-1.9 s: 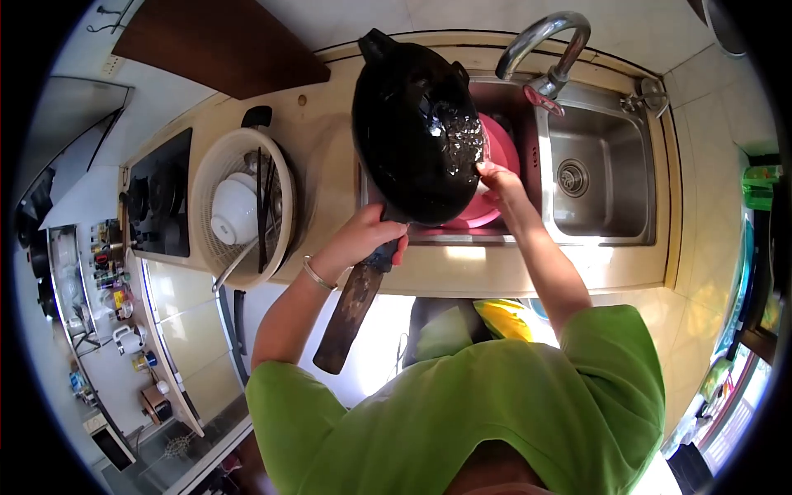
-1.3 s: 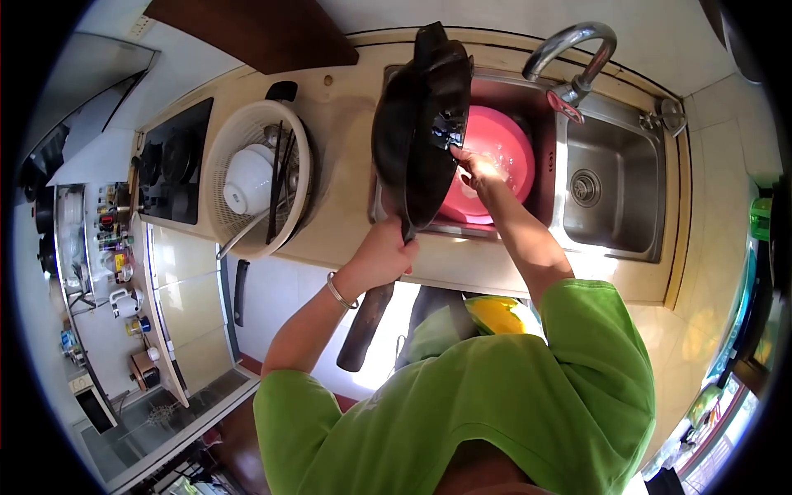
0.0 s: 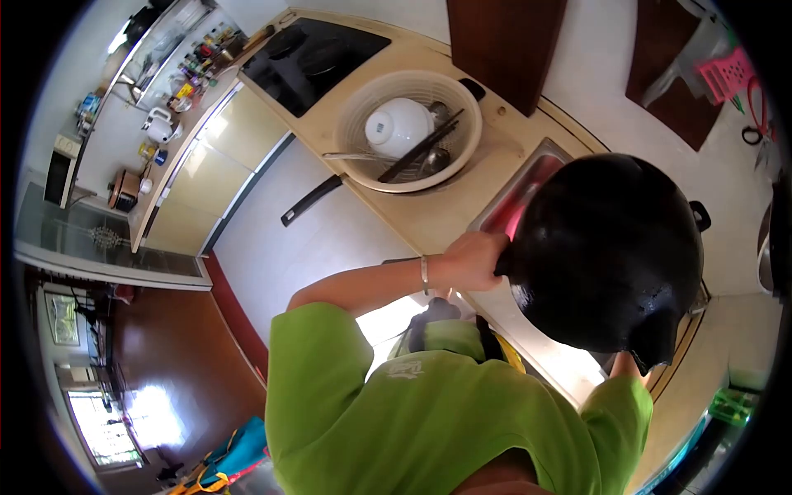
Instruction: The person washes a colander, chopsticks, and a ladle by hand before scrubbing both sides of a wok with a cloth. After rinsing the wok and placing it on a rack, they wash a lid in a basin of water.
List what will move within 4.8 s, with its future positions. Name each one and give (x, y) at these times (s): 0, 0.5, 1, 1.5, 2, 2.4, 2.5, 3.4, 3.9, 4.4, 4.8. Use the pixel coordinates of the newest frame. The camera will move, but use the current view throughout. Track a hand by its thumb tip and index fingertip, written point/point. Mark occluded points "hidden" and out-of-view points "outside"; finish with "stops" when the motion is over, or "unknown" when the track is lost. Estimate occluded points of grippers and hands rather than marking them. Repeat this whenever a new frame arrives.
black wok with wooden handle: (604, 251) (572, 240) (471, 162) (421, 133) (421, 132) (421, 135) (420, 135) (414, 132) (417, 125) stops
left hand: (498, 273)/(505, 251) (480, 245)/(481, 222) (388, 133)/(392, 116) (359, 108)/(369, 92) (365, 105)/(375, 90) (362, 110)/(374, 94) (362, 110)/(374, 94) (362, 107)/(369, 83) (345, 115)/(343, 95) (249, 108)/(249, 106) (220, 91)/(216, 89)
right hand: (669, 270)/(650, 254) (655, 258)/(634, 245) (559, 196)/(539, 190) (475, 157)/(459, 180) (471, 155)/(454, 184) (470, 159)/(459, 189) (469, 160)/(462, 189) (548, 165)/(545, 173) (504, 187)/(490, 174) (479, 266)/(484, 257) (403, 324)/(419, 323)

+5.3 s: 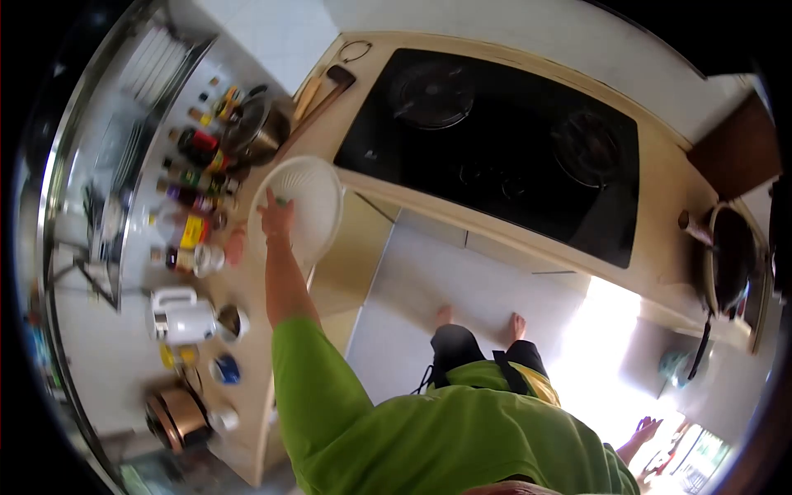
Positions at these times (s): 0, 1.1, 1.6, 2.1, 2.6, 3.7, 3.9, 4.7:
white lid with green knob: (298, 210) (631, 334) (702, 408) hidden (753, 334) (736, 275) (735, 277) (732, 284)
small grey dishcloth: (727, 287) (727, 287) (727, 287) (727, 287) hidden (709, 276) (713, 271) (727, 285)
left hand: (292, 202)/(266, 189) (577, 396)/(596, 377) (709, 418)/(706, 416) unknown
right hand: (663, 416)/(655, 415) (655, 437)/(655, 417) (683, 461)/(686, 450) unknown

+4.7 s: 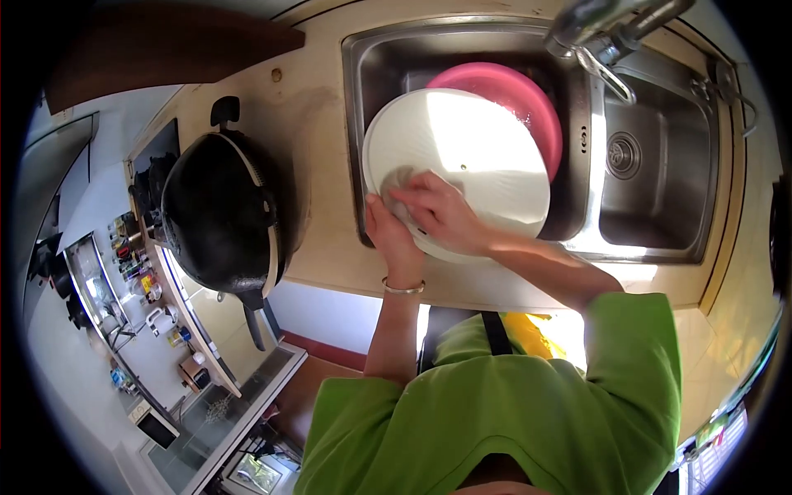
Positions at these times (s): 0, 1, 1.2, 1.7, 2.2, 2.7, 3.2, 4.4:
white lid with green knob: (458, 173) (455, 178) (451, 178) (446, 176) (452, 175) (463, 179) (461, 173) (503, 166)
small grey dishcloth: (403, 189) (471, 220) (415, 211) (392, 111) (411, 109) (491, 219) (473, 98) (615, 208)
left hand: (371, 195)/(390, 190) (379, 196)/(393, 196) (363, 205)/(387, 193) (397, 198)/(396, 190) (378, 195)/(396, 203) (374, 190)/(394, 183) (376, 191)/(396, 183) (449, 142)/(429, 130)
right hand: (416, 206)/(399, 190) (480, 242)/(471, 223) (429, 235)/(413, 218) (408, 112)/(404, 103) (423, 122)/(419, 110) (508, 231)/(493, 214) (475, 113)/(473, 95) (572, 171)/(587, 151)

